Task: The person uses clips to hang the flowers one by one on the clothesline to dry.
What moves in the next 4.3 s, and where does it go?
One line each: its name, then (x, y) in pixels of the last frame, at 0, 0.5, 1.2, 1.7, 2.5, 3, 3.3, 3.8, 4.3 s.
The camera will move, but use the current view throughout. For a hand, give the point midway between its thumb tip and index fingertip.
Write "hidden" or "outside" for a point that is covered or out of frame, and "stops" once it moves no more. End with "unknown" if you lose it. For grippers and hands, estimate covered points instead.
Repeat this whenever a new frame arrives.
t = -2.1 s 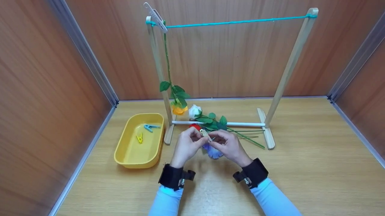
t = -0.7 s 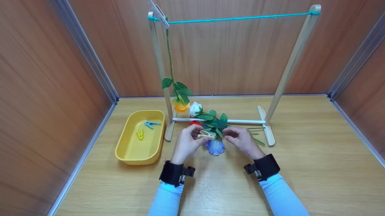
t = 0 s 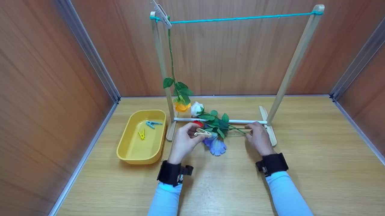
cream clothes peg with hook: (203, 133) (202, 132) (201, 132) (201, 132) (200, 131) (199, 130) (198, 130) (197, 130) (188, 126)
red rose: (223, 127) (223, 127) (223, 126) (224, 125) (225, 116) (234, 111) (249, 117) (264, 128) (247, 146)
left hand: (200, 132) (199, 131) (198, 131) (198, 131) (197, 131) (195, 130) (195, 129) (194, 128) (185, 125)
right hand: (243, 131) (241, 128) (243, 125) (243, 116) (245, 108) (258, 99) (264, 97) (245, 109) (218, 137)

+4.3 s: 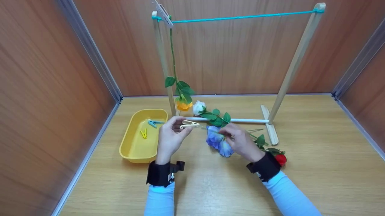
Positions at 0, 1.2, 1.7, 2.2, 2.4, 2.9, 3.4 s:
cream clothes peg with hook: (190, 124) (192, 125) (195, 126) (195, 126) (194, 125) (195, 118) (199, 98)
red rose: (249, 144) (250, 154) (248, 152) (247, 151) (246, 148) (240, 141) (233, 123)
left hand: (187, 123) (188, 124) (192, 125) (192, 124) (191, 124) (192, 117) (196, 96)
right hand: (219, 135) (235, 151) (233, 152) (229, 152) (227, 148) (223, 132) (222, 114)

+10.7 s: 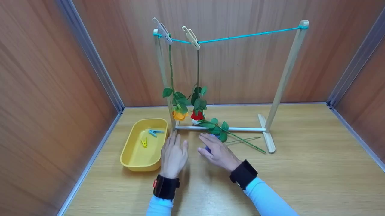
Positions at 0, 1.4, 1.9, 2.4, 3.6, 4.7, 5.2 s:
small yellow clothes peg: (144, 142) hidden hidden hidden (196, 135) (214, 143) (216, 143)
right hand: (197, 143) (176, 141) (178, 142) (182, 141) (199, 140) (215, 146) (221, 143)

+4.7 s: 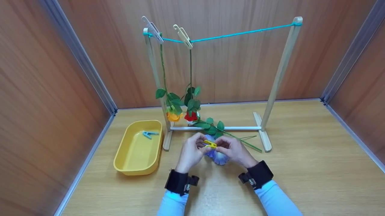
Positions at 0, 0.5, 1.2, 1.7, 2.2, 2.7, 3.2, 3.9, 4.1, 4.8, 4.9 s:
small yellow clothes peg: (210, 145) (212, 144) (210, 143) (209, 143) (207, 141) (202, 135) (200, 135) stops
blue-purple iris flower: (218, 151) (218, 151) (218, 151) (216, 151) (212, 145) (220, 149) (216, 162) (233, 148) (234, 150) (239, 156) (240, 157)
left hand: (207, 144) (208, 146) (206, 145) (205, 144) (203, 143) (197, 137) (195, 136) stops
right hand: (211, 147) (217, 144) (229, 141) (222, 145) (224, 140) (228, 140) (225, 146) (229, 133) (227, 137) (226, 151) (227, 151)

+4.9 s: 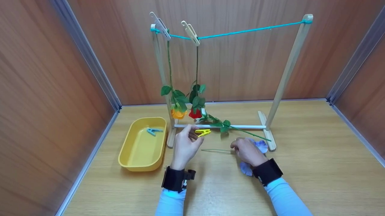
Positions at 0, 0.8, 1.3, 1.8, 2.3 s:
blue-purple iris flower: (250, 154) (251, 154) (250, 153) (242, 154) (240, 151)
right hand: (231, 149) (233, 152) (230, 150) (230, 140) (232, 136)

